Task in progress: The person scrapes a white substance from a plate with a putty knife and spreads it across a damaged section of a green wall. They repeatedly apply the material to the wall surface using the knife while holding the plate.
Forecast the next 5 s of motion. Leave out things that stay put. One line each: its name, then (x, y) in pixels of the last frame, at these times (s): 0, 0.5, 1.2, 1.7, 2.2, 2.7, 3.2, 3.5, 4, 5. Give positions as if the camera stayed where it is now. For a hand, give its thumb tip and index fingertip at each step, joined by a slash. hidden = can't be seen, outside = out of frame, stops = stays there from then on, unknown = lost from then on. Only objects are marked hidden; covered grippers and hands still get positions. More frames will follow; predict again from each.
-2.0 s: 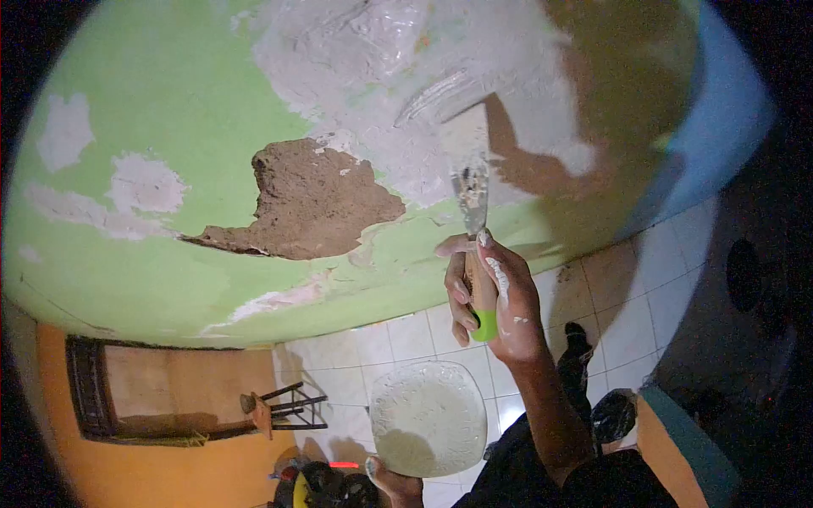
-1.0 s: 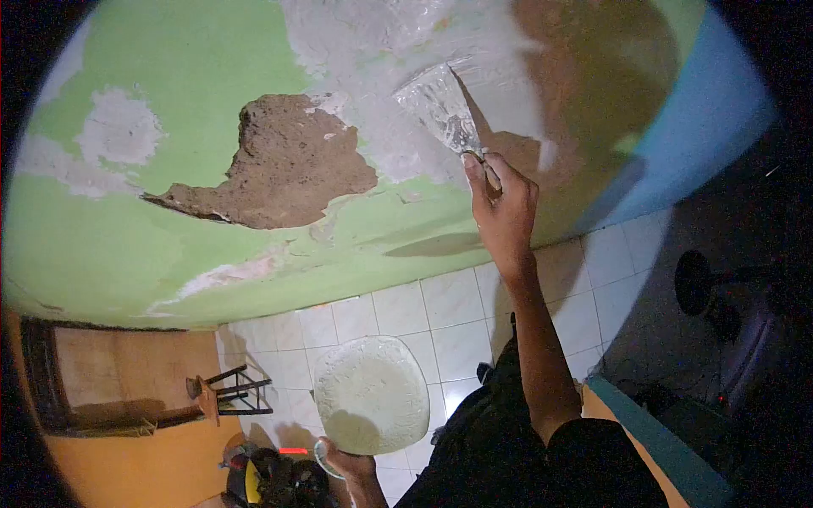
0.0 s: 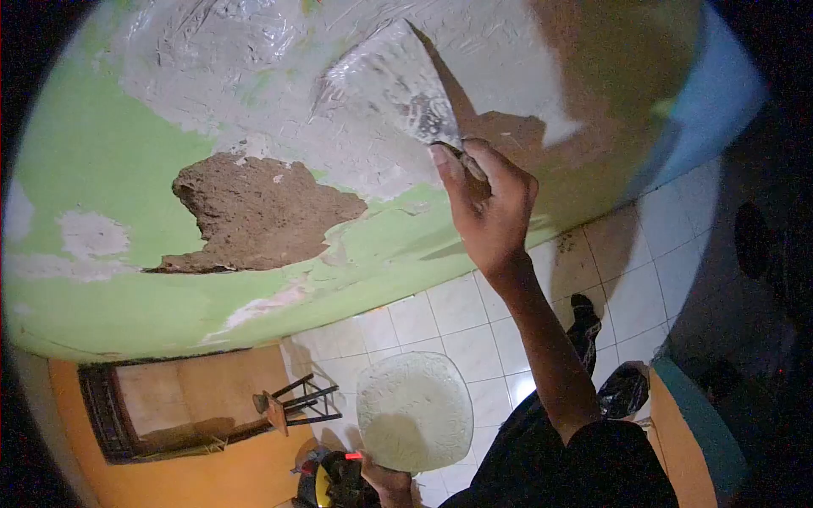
putty knife with wooden handle: (436, 127) (443, 128) (357, 181) (340, 204) (367, 194) (343, 208) (366, 166) (341, 205) (355, 223) (439, 99)
right hand: (444, 162)/(452, 158) (454, 163)/(464, 156) (371, 211)/(391, 210) (356, 234)/(376, 233) (370, 236)/(383, 242) (353, 246)/(370, 248) (355, 219)/(374, 221) (352, 238)/(371, 253) (380, 262)/(402, 264) (511, 130)/(528, 118)

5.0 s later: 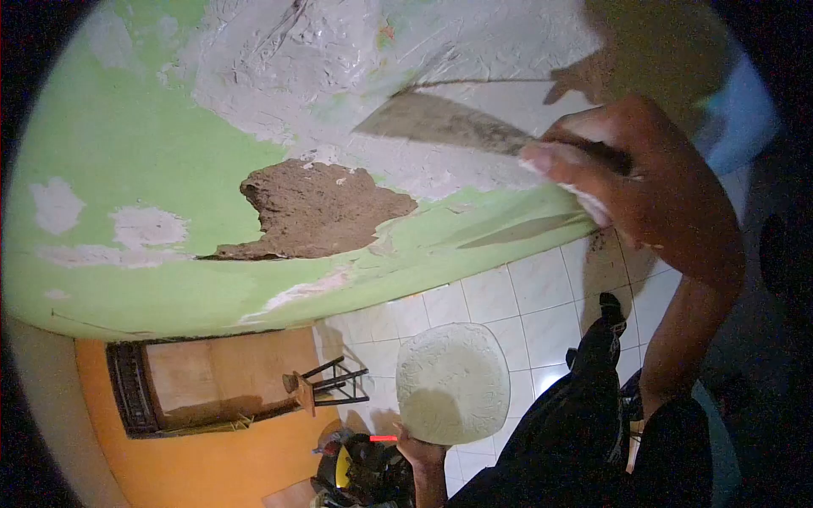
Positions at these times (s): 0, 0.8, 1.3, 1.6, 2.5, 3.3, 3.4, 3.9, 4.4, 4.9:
putty knife with wooden handle: (495, 137) (558, 143) (503, 174) (495, 155) (506, 130) (493, 113) (495, 113) (512, 101) (533, 87) (568, 74)
right hand: (551, 171)/(564, 155) (605, 220)/(608, 193) (513, 218)/(527, 200) (502, 196)/(518, 176) (559, 136)/(555, 111) (545, 112)/(549, 92) (548, 113)/(551, 92) (565, 107)/(563, 82) (586, 96)/(595, 80) (620, 86)/(630, 68)

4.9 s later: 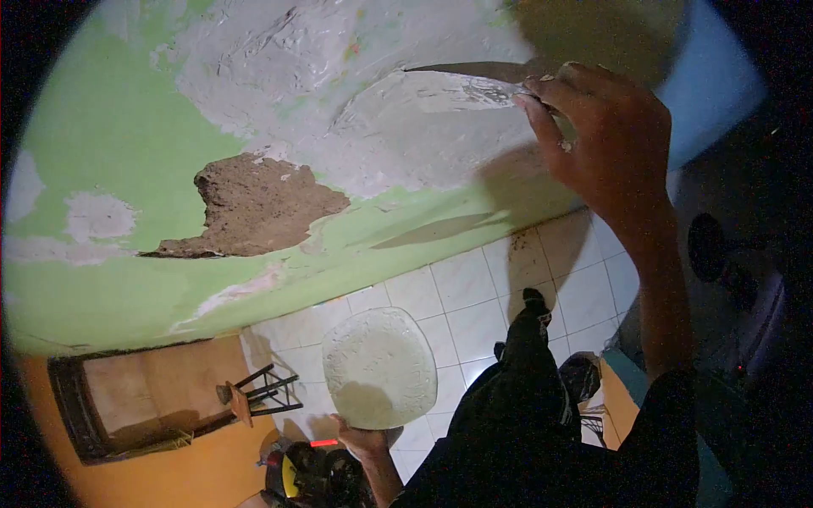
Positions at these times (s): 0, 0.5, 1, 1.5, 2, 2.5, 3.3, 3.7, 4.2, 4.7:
putty knife with wooden handle: (495, 94) (505, 141) (457, 120) (467, 123) (459, 129) (509, 99) (488, 78) (492, 82) (527, 70) (496, 180)
white squarish plate of putty: (379, 367) (378, 368) (376, 377) (367, 401) (370, 422) (376, 389) (374, 362) (376, 360) (381, 362) (384, 370)
left hand: (332, 416)/(349, 392) (332, 417)/(346, 395) (334, 426)/(345, 407) (335, 451)/(344, 432) (343, 468)/(348, 450) (346, 445)/(353, 424) (336, 422)/(348, 397) (339, 421)/(350, 396) (345, 422)/(354, 399) (353, 431)/(360, 408)
right hand: (538, 105)/(549, 90) (550, 156)/(562, 153) (503, 135)/(519, 130) (510, 139)/(530, 123) (499, 145)/(521, 132) (541, 115)/(553, 102) (531, 84)/(544, 71) (538, 81)/(543, 61) (562, 79)/(572, 58) (531, 226)/(530, 189)

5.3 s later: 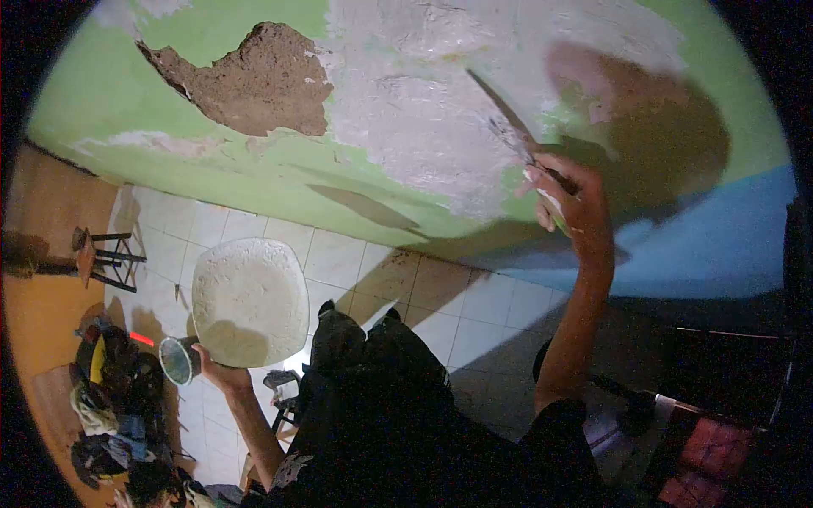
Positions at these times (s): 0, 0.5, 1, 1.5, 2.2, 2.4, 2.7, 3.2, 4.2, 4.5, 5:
putty knife with wooden handle: (518, 146) (543, 163) (500, 154) (509, 157) (479, 176) (490, 156) (445, 161) (453, 166) (478, 167) (519, 194) (499, 207)
white squarish plate of putty: (250, 302) (251, 305) (255, 296) (255, 299) (264, 299) (268, 297) (262, 305) (255, 297) (261, 300) (261, 301) (268, 301)
left hand: (196, 345)/(210, 325) (195, 347)/(212, 325) (196, 337)/(212, 317) (194, 336)/(211, 315) (200, 332)/(217, 311) (203, 329)/(221, 309) (198, 338)/(216, 317) (192, 332)/(211, 312) (194, 328)/(216, 310) (197, 332)/(218, 314) (205, 330)/(226, 314)
right hand: (532, 176)/(526, 170) (547, 198)/(545, 181) (519, 189)/(523, 166) (515, 197)/(526, 176) (493, 205)/(501, 191) (505, 191)/(505, 168) (476, 190)/(477, 162) (480, 197)/(481, 171) (506, 201)/(509, 170) (524, 221)/(535, 195) (503, 233)/(516, 211)

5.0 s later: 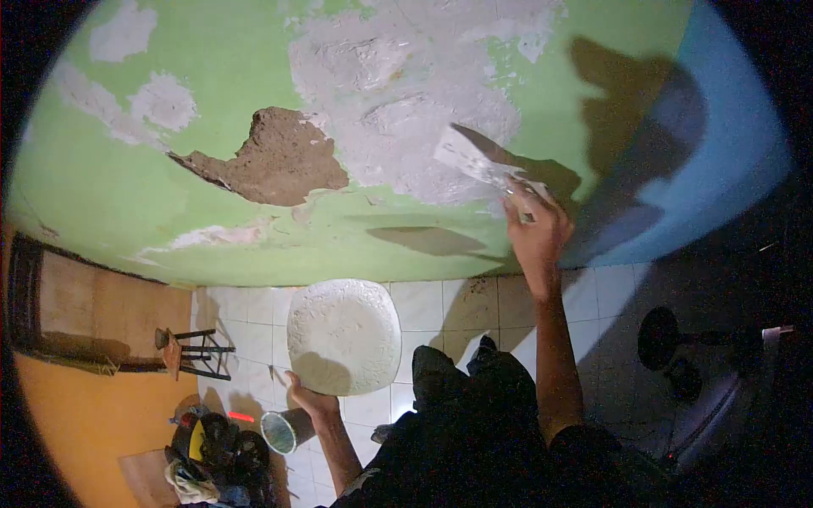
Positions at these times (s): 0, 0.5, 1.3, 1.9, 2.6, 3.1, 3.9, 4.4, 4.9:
putty knife with wooden handle: (493, 175) (492, 177) (492, 192) (494, 208) (488, 210) (481, 225) (478, 175) (449, 246) (463, 129)
white squarish plate of putty: (343, 337) (341, 337) (347, 332) (351, 328) (355, 337) (359, 333) (357, 337) (352, 350) (352, 341)
right hand: (509, 197)/(507, 171) (500, 199)/(511, 176) (497, 217)/(507, 203) (488, 234)/(503, 220) (490, 232)/(501, 217) (479, 244)/(493, 233) (473, 213)/(489, 197) (455, 265)/(463, 248) (466, 164)/(474, 155)

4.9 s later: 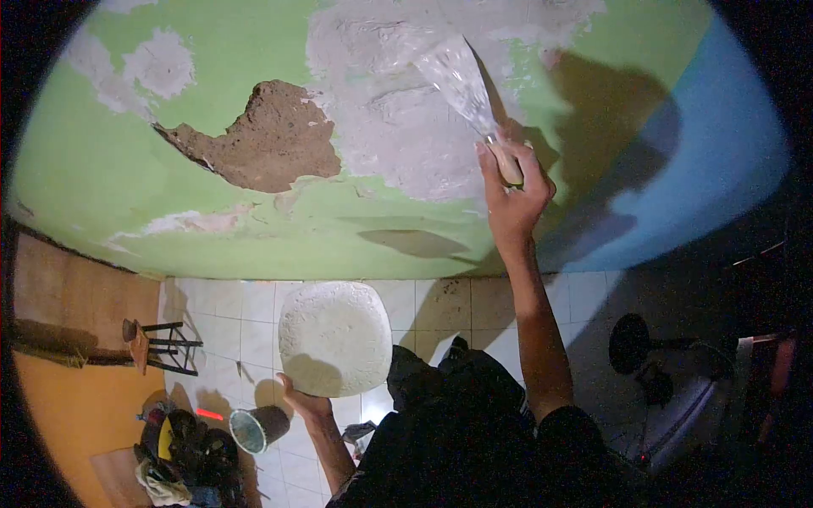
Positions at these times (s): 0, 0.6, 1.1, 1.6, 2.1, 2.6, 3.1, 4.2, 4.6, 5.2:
putty knife with wooden handle: (483, 123) (503, 141) (495, 161) (483, 190) (470, 208) (544, 180) (537, 194) (498, 209) (507, 199) (473, 208)
white squarish plate of putty: (334, 339) (341, 332) (344, 329) (347, 336) (341, 346) (338, 351) (347, 340) (348, 355) (350, 347) (355, 351)
left hand: (279, 374)/(298, 357) (281, 362)/(302, 345) (284, 359)/(305, 344) (290, 361)/(310, 343) (284, 373)/(304, 354) (284, 381)/(301, 363) (286, 369)/(306, 352) (290, 380)/(309, 364) (289, 369)/(309, 352) (297, 371)/(314, 354)
right hand: (481, 159)/(491, 150) (501, 181)/(513, 171) (498, 199)/(510, 186) (489, 225)/(499, 214) (481, 234)/(490, 222) (552, 210)/(561, 195) (542, 219)/(554, 207) (498, 233)/(509, 222) (503, 222)/(513, 212) (477, 234)/(488, 223)

